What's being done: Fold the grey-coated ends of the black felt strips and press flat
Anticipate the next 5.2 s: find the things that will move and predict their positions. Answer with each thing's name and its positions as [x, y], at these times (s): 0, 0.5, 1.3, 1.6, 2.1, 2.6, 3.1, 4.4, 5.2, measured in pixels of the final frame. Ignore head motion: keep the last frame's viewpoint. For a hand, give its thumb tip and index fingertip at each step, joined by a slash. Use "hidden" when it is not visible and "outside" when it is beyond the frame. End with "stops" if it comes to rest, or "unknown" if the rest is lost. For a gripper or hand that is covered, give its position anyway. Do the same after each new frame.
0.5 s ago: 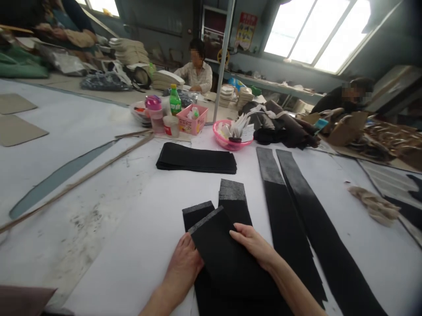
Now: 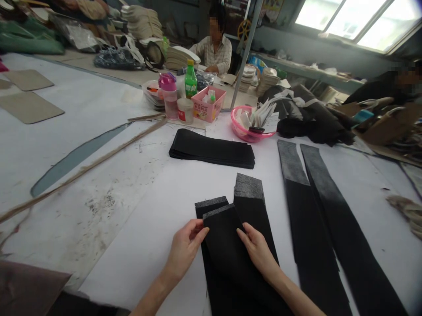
black felt strip with grey-coated end: [243, 272] [240, 262] [245, 274] [238, 263] [233, 252] [230, 252] [231, 260] [229, 258] [229, 247]
left hand: [205, 228]/[208, 226] [208, 222]/[205, 231] [206, 220]/[204, 228] [206, 220]/[205, 226] [205, 217]/[201, 224] [199, 209]/[197, 219] [200, 208]/[197, 217] stops
right hand: [238, 230]/[243, 239] [231, 214]/[235, 217] outside [244, 217]/[242, 216] [227, 203]/[227, 209] [225, 202]/[228, 206] [224, 202]/[228, 206] [226, 201]/[228, 204] [227, 200]/[230, 203]

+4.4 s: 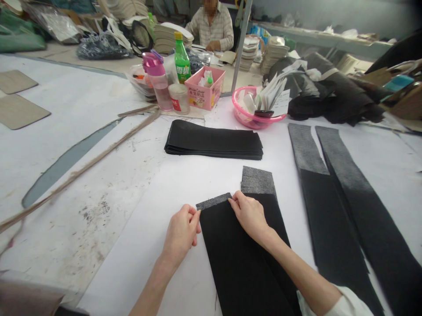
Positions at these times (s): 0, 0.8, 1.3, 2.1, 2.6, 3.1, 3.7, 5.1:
black felt strip with grey-coated end: [239, 268] [238, 255] [236, 252] [235, 252] [237, 259] [242, 270] [244, 277] [243, 279]
left hand: [201, 210]/[199, 218] [203, 210]/[200, 218] [202, 210]/[200, 219] [201, 210]/[199, 218] [198, 213]/[198, 212] [205, 218]/[215, 205] [203, 219]/[215, 207] [205, 211]/[205, 205]
right hand: [232, 199]/[235, 203] [233, 198]/[236, 202] [235, 198]/[237, 202] [234, 198]/[236, 202] [232, 198]/[236, 202] [233, 198]/[235, 198] [229, 202]/[229, 203] [216, 204]/[214, 204]

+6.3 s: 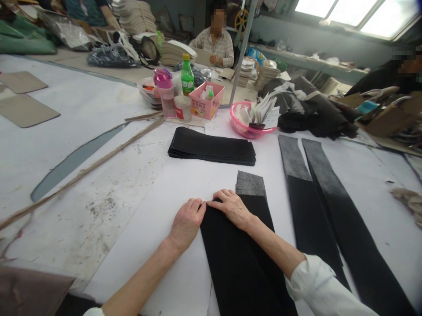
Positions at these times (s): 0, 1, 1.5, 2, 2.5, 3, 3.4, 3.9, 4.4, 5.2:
black felt strip with grey-coated end: [236, 268] [241, 274] [242, 280] [245, 285] [245, 281] [244, 278] [244, 276] [245, 272] [243, 265] [235, 252]
left hand: [200, 210]/[206, 204] [200, 212]/[202, 208] [201, 216]/[208, 210] [205, 213]/[210, 206] [208, 211]/[213, 204] [209, 210]/[216, 203] [210, 210]/[218, 202] [210, 210]/[219, 201] [212, 209]/[221, 200] [213, 207]/[223, 198]
right hand: [215, 206]/[206, 203] [215, 206]/[207, 203] [216, 207]/[209, 204] [217, 207]/[212, 204] [220, 205]/[218, 203] [222, 203]/[222, 202] [223, 203]/[221, 202] [225, 202]/[225, 201] [226, 202]/[225, 201] [228, 199]/[225, 199]

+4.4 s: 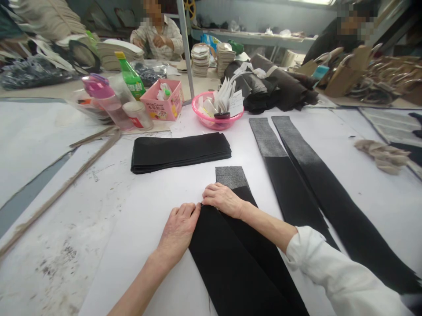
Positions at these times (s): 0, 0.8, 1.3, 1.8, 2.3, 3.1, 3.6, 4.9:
black felt strip with grey-coated end: [234, 268] [223, 256] [215, 252] [214, 254] [215, 253] [221, 260] [221, 265] [230, 297]
black felt strip with grey-coated end: hidden hidden hidden hidden hidden hidden [192, 210] [178, 228]
left hand: [192, 218]/[200, 205] [193, 216]/[202, 202] [191, 215]/[201, 201] [193, 214]/[202, 200] [192, 212]/[204, 199] [193, 214]/[199, 202] [177, 230]/[184, 214] [173, 236]/[172, 227]
right hand: [204, 206]/[204, 205] [207, 202]/[205, 202] [208, 199]/[204, 200] [209, 205]/[204, 198] [210, 209]/[205, 207] [205, 207]/[199, 198] [205, 207]/[199, 198] [188, 223]/[188, 217]

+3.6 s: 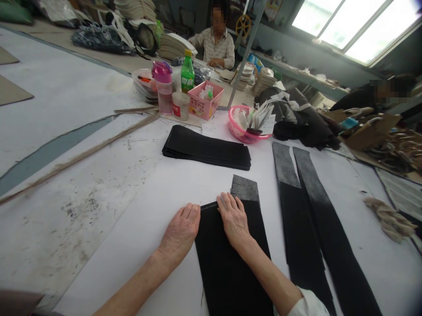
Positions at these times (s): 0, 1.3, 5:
black felt strip with grey-coated end: [226, 266] [234, 296] [212, 147]
black felt strip with grey-coated end: [209, 206] [198, 217] [211, 149]
left hand: [192, 219]/[201, 207] [196, 223]/[194, 215] unknown
right hand: [222, 208]/[218, 197] [207, 216]/[208, 212] [254, 159]/[256, 155]

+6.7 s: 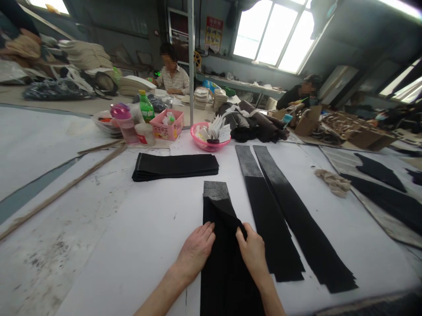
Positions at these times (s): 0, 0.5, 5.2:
black felt strip with grey-coated end: [237, 255] [294, 236] [185, 223]
left hand: [210, 239]/[218, 232] [220, 227]/[222, 215] unknown
right hand: [239, 228]/[236, 231] [296, 220]/[292, 212] unknown

